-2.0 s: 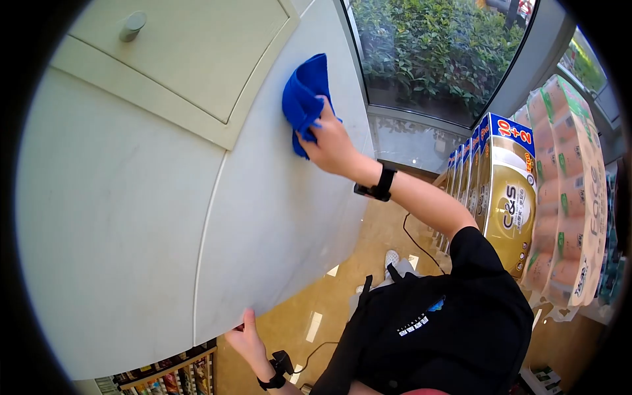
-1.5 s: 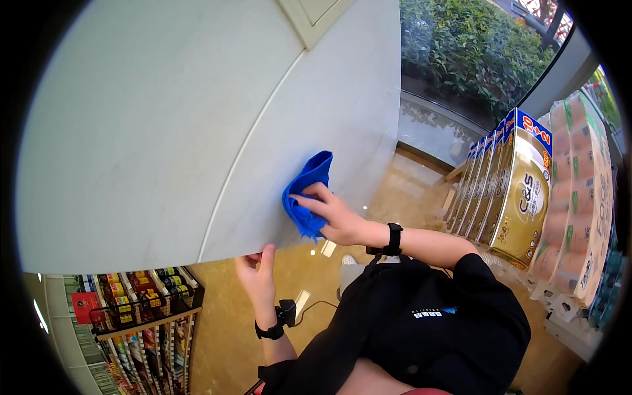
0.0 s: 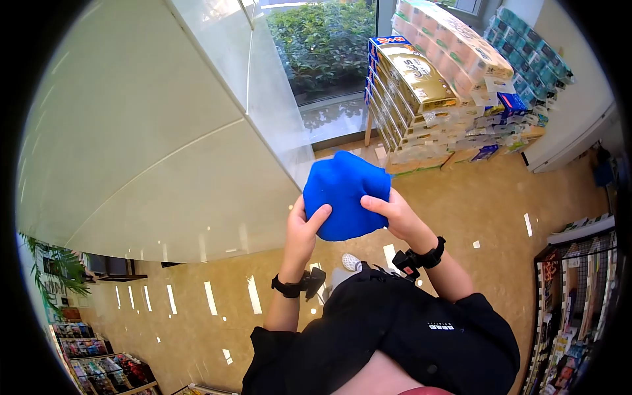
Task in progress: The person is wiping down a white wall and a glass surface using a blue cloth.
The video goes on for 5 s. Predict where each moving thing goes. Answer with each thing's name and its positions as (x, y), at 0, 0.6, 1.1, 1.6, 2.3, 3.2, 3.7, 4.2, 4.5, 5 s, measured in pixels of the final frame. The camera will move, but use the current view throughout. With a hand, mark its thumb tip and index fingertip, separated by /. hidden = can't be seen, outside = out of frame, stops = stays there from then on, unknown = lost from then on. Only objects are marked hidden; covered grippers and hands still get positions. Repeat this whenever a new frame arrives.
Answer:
blue cloth: (345, 195) (402, 261) (291, 220) (229, 171) (241, 157) (251, 153) (271, 176) (285, 188) (300, 199) (313, 209)
left hand: (328, 206)/(324, 189) (361, 263)/(361, 242) (224, 272)/(226, 259) (174, 244)/(179, 236) (174, 238)/(180, 233) (159, 209)/(169, 219) (156, 204)/(170, 218) (168, 200)/(181, 208) (170, 184)/(184, 194) (178, 180)/(187, 198)
right hand: (366, 198)/(353, 181) (415, 270)/(414, 246) (307, 223)/(307, 193) (237, 164)/(246, 151) (238, 151)/(302, 149) (253, 147)/(277, 124) (278, 171)/(296, 156) (286, 192)/(300, 180) (303, 203)/(313, 191) (314, 215)/(323, 205)

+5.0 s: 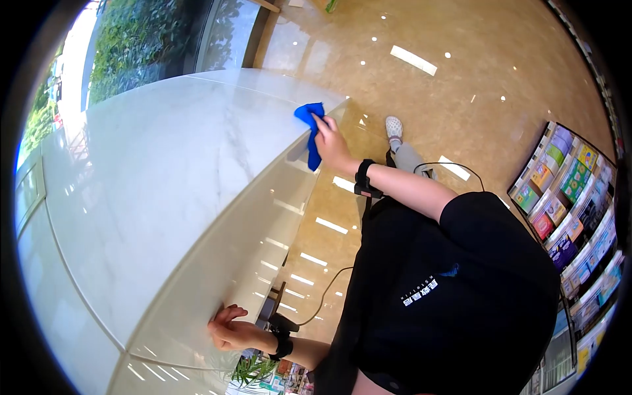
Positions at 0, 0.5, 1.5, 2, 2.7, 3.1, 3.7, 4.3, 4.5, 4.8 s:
blue cloth: (312, 131) (325, 122) (311, 145) (282, 176) (181, 323) (185, 357) (202, 358) (198, 352) (189, 356) (172, 356)
left hand: (207, 327)/(228, 312) (207, 328)/(229, 313) (235, 322)/(237, 310) (238, 327)/(238, 319) (241, 325)/(240, 317) (240, 324)/(239, 317) (243, 328)/(242, 322) (236, 328)/(236, 322) (233, 326)/(233, 320) (221, 330)/(230, 322)
right hand: (320, 133)/(314, 115) (326, 123)/(322, 106) (307, 160)/(312, 127) (281, 186)/(288, 181) (199, 325)/(161, 333) (204, 345)/(176, 365) (221, 348)/(204, 363) (219, 345)/(206, 359) (211, 346)/(195, 363) (191, 342)/(170, 365)

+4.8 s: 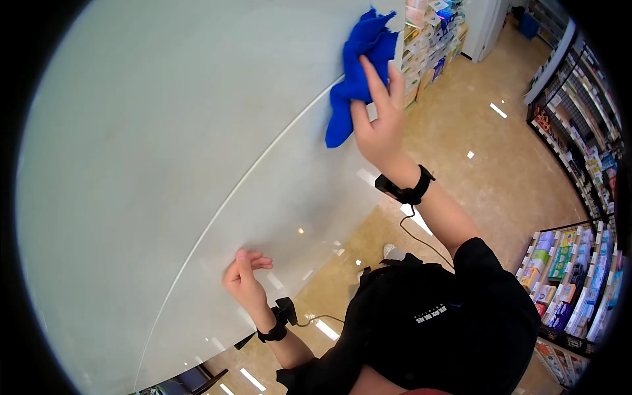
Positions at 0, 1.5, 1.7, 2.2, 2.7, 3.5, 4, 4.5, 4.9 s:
blue cloth: (359, 71) (374, 181) (366, 194) (364, 191) (371, 178) (274, 197) (250, 240) (361, 130) (354, 184)
left hand: (240, 252)/(258, 254) (218, 241)/(242, 248) (226, 241)/(245, 249) (234, 239)/(246, 244) (263, 282)/(269, 278) (242, 326)/(247, 321) unknown
right hand: (362, 98)/(360, 63) (370, 186)/(380, 175) (366, 197)/(369, 188) (361, 195)/(365, 184) (368, 184)/(378, 168) (273, 251)/(265, 216) (268, 272)/(250, 255) (341, 168)/(356, 133) (349, 198)/(361, 176)

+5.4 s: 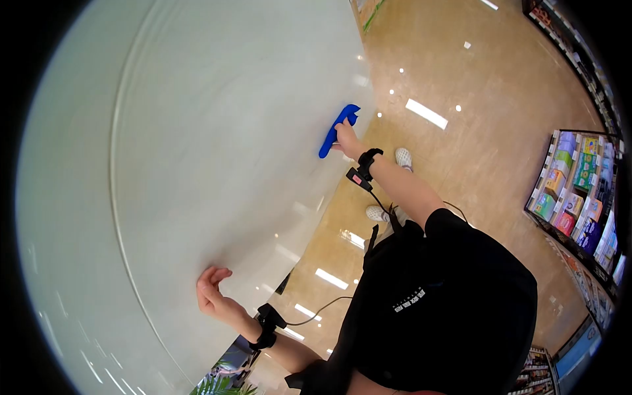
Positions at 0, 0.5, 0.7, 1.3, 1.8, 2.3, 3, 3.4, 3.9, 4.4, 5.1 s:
blue cloth: (337, 127) (340, 135) (336, 130) (311, 118) (225, 149) (168, 280) (287, 146) (315, 147) (334, 157) (337, 161) (325, 160)
left hand: (200, 282)/(216, 270) (191, 287)/(215, 283) (193, 278)/(214, 274) (216, 303)/(226, 295) (231, 326)/(239, 318) (229, 327)/(237, 319) (226, 320)/(234, 312) (219, 310)/(228, 300) (205, 315)/(223, 309) (201, 318)/(224, 318) (230, 319)/(241, 314)
right hand: (335, 127)/(340, 115) (337, 131)/(339, 124) (334, 129)/(335, 119) (296, 131)/(321, 97) (219, 219)/(220, 149) (212, 293)/(175, 294) (275, 153)/(294, 116) (309, 163)/(313, 129) (328, 164)/(333, 148) (332, 169)/(337, 152) (319, 173)/(320, 144)

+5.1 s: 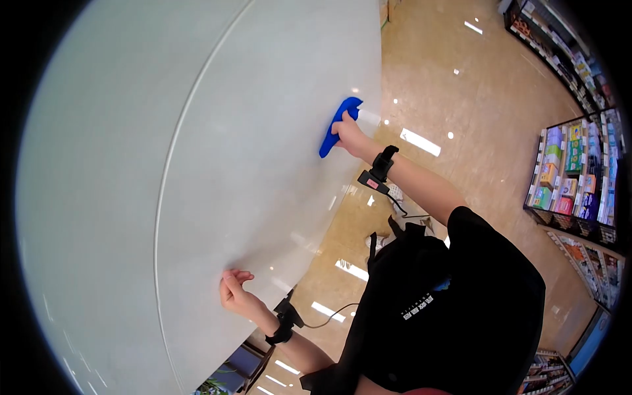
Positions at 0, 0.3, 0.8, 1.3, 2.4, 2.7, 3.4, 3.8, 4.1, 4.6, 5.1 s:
blue cloth: (338, 121) (317, 91) (206, 112) (218, 131) (308, 137) (318, 150) (326, 181) (324, 174) (318, 162) (289, 136) (187, 237)
left hand: (224, 276)/(239, 273) (217, 296)/(228, 291) (218, 301)/(234, 299) (216, 300)/(236, 297) (207, 296)/(226, 293) (205, 292)/(225, 288) (186, 308)/(212, 304) (189, 292)/(219, 293) (224, 283)/(233, 278) (232, 305)/(238, 299) (226, 315)/(232, 308)
right hand: (333, 131)/(334, 110) (300, 115)/(319, 78) (236, 195)/(203, 129) (218, 201)/(221, 135) (303, 158)/(324, 124) (313, 165)/(333, 140) (323, 187)/(333, 174) (319, 184)/(332, 164) (312, 175)/(330, 151) (268, 169)/(297, 118) (228, 257)/(185, 245)

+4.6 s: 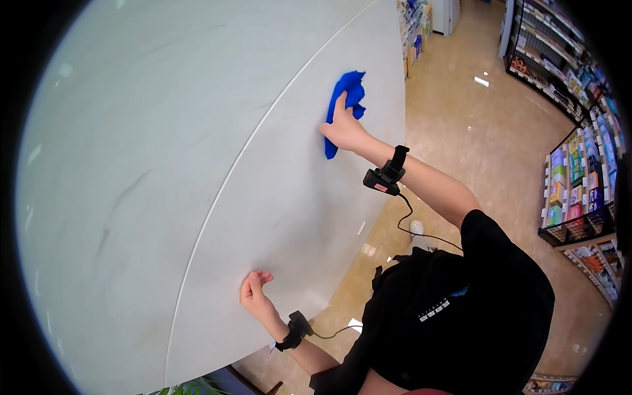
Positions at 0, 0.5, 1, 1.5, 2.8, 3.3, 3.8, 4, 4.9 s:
blue cloth: (344, 104) (268, 110) (315, 84) (339, 135) (344, 213) (346, 205) (346, 183) (342, 169) (242, 156)
left hand: (252, 273)/(260, 270) (243, 276)/(252, 273) (244, 274)/(250, 271) (244, 265)/(250, 261) (219, 226)/(240, 244) (225, 223)/(247, 238) (221, 303)/(231, 303) (226, 315)/(234, 312) (220, 318)/(230, 313)
right hand: (324, 126)/(349, 94) (287, 159)/(268, 108) (315, 132)/(318, 82) (329, 155)/(349, 123) (338, 214)/(350, 211) (340, 211)/(351, 197) (339, 190)/(352, 173) (334, 180)/(349, 156) (273, 196)/(237, 166)

